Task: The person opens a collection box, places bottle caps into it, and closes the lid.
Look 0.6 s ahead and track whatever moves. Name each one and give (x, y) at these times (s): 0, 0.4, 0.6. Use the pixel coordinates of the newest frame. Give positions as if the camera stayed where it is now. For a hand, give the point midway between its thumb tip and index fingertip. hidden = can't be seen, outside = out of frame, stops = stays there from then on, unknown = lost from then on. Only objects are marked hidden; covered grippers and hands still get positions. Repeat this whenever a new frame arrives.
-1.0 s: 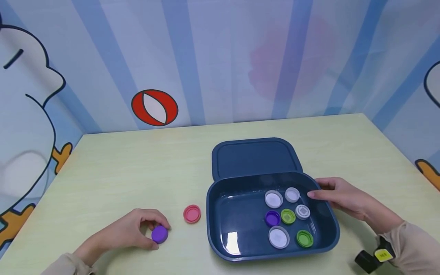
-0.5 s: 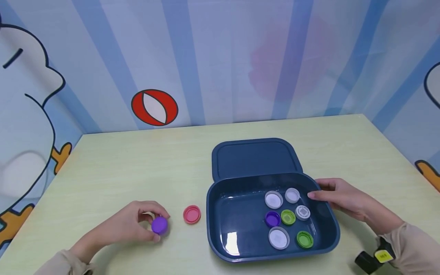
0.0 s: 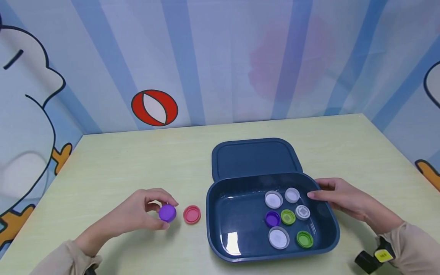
purple bottle cap: (167, 213) (178, 202) (183, 199)
left hand: (178, 208) (188, 198) (192, 195)

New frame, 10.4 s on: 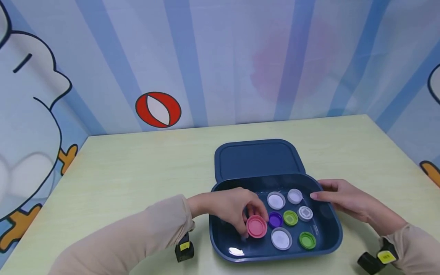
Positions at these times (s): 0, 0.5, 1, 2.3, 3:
red bottle cap: (256, 227) (254, 244) stops
left hand: (254, 222) (252, 237) (253, 240) (218, 159) (215, 160)

